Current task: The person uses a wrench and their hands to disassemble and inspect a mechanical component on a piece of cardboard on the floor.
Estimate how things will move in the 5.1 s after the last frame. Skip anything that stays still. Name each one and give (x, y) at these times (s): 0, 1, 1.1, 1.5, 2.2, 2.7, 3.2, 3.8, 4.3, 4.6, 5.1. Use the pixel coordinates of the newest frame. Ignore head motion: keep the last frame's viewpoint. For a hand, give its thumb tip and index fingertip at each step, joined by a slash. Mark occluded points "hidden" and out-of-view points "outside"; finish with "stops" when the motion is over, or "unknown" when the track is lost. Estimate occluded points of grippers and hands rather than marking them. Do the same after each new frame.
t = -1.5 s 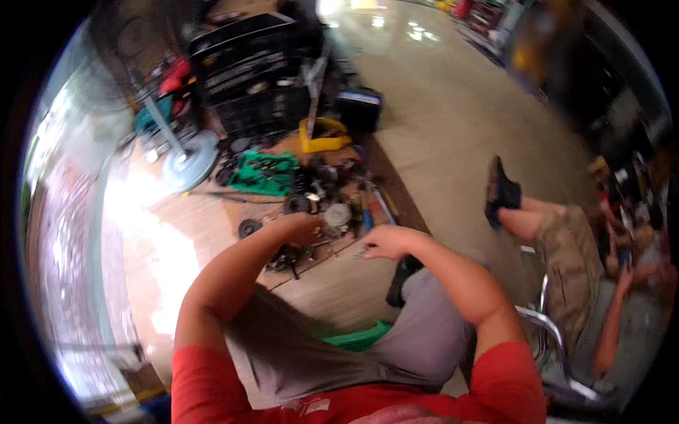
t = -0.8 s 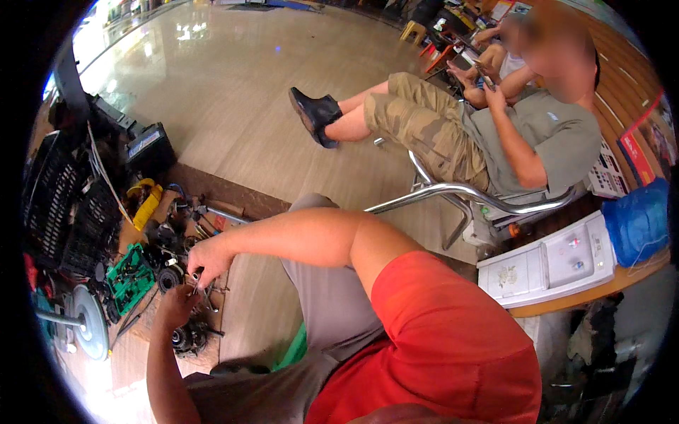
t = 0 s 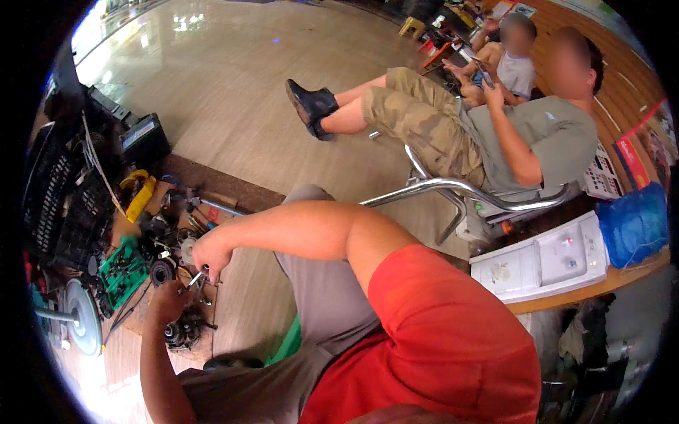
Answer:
right hand: (216, 284)/(210, 274) (221, 282)/(218, 270) stops

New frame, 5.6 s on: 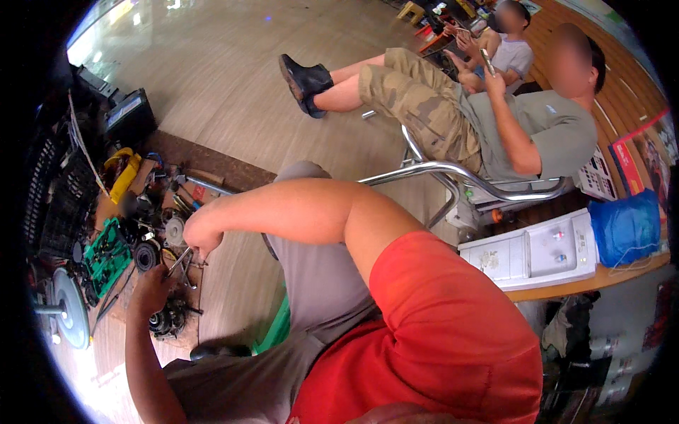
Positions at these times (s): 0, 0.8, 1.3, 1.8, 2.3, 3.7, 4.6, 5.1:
L-shaped silver socket wrench: (179, 261) (176, 267) (179, 271) (177, 270) (173, 272) (175, 270) (182, 272) (182, 282)
left hand: (172, 280)/(165, 278) (165, 277)/(160, 276) (157, 284)/(151, 281) (152, 284)/(149, 283) (151, 285)/(146, 285) (154, 282)/(150, 281) (161, 292)/(161, 287) (163, 295)/(164, 290)
right hand: (207, 260)/(205, 249) (191, 263)/(183, 259) outside unknown

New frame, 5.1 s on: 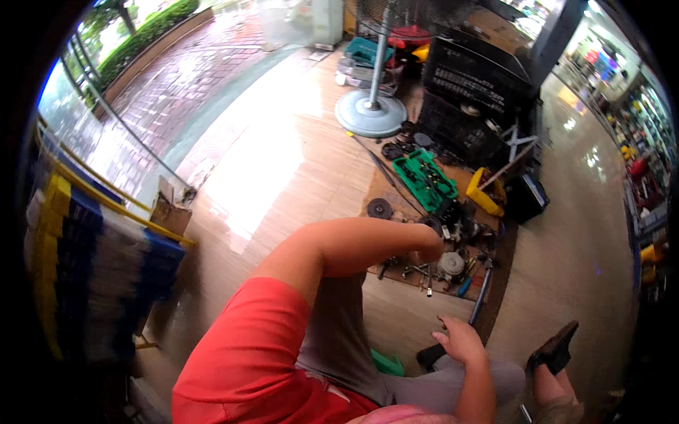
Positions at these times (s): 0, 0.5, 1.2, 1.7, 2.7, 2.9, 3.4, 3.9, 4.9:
L-shaped silver socket wrench: (430, 278) (427, 279) (421, 278) (418, 273) (443, 287) (437, 287) (434, 285) stops
left hand: (420, 256)/(422, 255) (417, 257)/(418, 253) (406, 251)/(408, 252) (413, 254)/(412, 248) (436, 272)/(434, 270) (428, 272)/(427, 267) (422, 270)/(425, 265) (421, 265)/(425, 259) (419, 264)/(422, 260)
right hand: (437, 335)/(444, 319) (431, 331)/(436, 312) (421, 331)/(427, 320) (419, 333)/(428, 328) (428, 321)/(435, 317) (428, 323)/(434, 320) (425, 317)/(432, 314) (422, 316)/(429, 312) (422, 314)/(428, 310)

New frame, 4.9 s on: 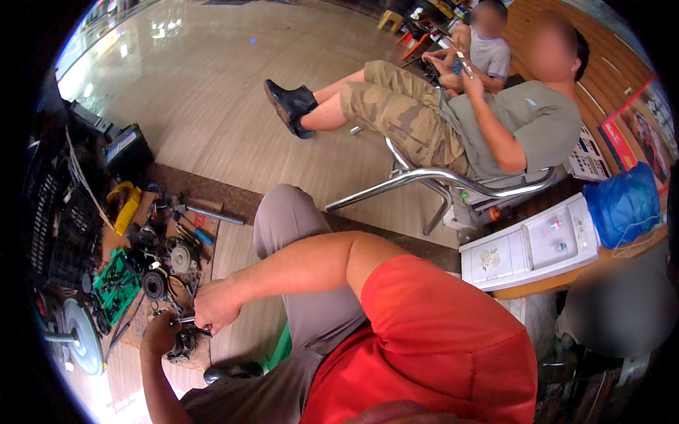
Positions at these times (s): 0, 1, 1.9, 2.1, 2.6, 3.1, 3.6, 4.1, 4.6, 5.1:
L-shaped silver socket wrench: (189, 319) (192, 328) (199, 300) (237, 335) (230, 335) (234, 350) (240, 357) (238, 348) stops
small metal part: (173, 321) (175, 321) (177, 287) (180, 299) (179, 298) (174, 297) (172, 309) stops
left hand: (178, 328)/(174, 322) (181, 327)/(177, 321) (181, 292)/(170, 292) (187, 305)/(179, 299) (185, 304)/(180, 294) (181, 305)/(174, 293) (182, 311)/(174, 305) (177, 318)/(170, 308) stops
right hand: (217, 335)/(214, 324) (206, 331)/(199, 326) (221, 294)/(221, 290) (243, 321)/(242, 319) (242, 320)/(241, 318) (245, 329)/(241, 331) (253, 337)/(252, 337) (247, 335)/(244, 332) (247, 338)/(243, 333) (251, 332)/(249, 330)

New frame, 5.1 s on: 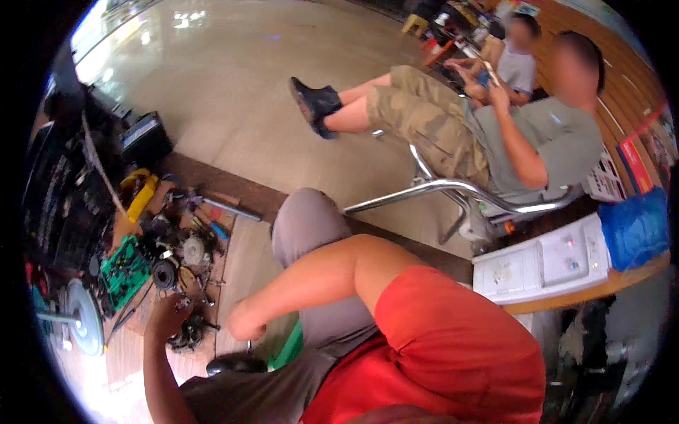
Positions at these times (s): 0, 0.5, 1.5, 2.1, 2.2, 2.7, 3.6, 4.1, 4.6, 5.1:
L-shaped silver socket wrench: (249, 346) (255, 344) outside (218, 194) (217, 196) (210, 205) (213, 204) (213, 204) (219, 201) (229, 204)
small metal part: (184, 304) (184, 300) (171, 280) (166, 285) (166, 284) (168, 283) (170, 283) (170, 284) (172, 283) (106, 257)
left hand: (189, 310)/(183, 301) (192, 307)/(184, 299) (178, 295)/(164, 263) (178, 295)/(166, 275) (177, 294)/(165, 273) (178, 293)/(169, 273) (178, 296)/(167, 274) (181, 295)/(170, 276) (181, 295)/(171, 278) (124, 249)/(100, 238)
right hand: (260, 331)/(258, 328) (263, 330)/(262, 325) (227, 21)/(240, 21) (235, 196)/(237, 194) (234, 198)/(236, 195) (232, 206)/(234, 203) (229, 205)/(230, 203) (230, 203)/(231, 199) (235, 202)/(236, 201) (240, 200)/(242, 197)

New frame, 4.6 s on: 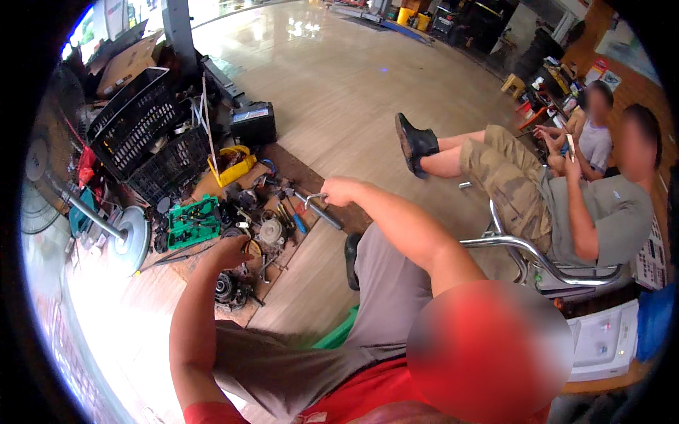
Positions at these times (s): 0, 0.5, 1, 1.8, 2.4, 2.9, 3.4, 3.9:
L-shaped silver socket wrench: (314, 197) (323, 202) (309, 197) (298, 192) (314, 193) (327, 193) (313, 201) (293, 214)
small metal part: (246, 247) (195, 199) (216, 208) (233, 224) hidden hidden hidden hidden
left hand: (251, 260)/(247, 242) (216, 200)/(195, 183) (230, 219)/(217, 194) (244, 234)/(236, 211) (232, 255)/(227, 236) (233, 262)/(227, 245) (230, 265)/(222, 244) (222, 299)/(207, 277)
right hand: (328, 203)/(329, 202) (334, 203)/(336, 200) (325, 203)/(325, 201) (309, 201)/(308, 200) (328, 197)/(331, 196) (337, 201)/(340, 199) (330, 207)/(333, 204) (309, 224)/(315, 217)

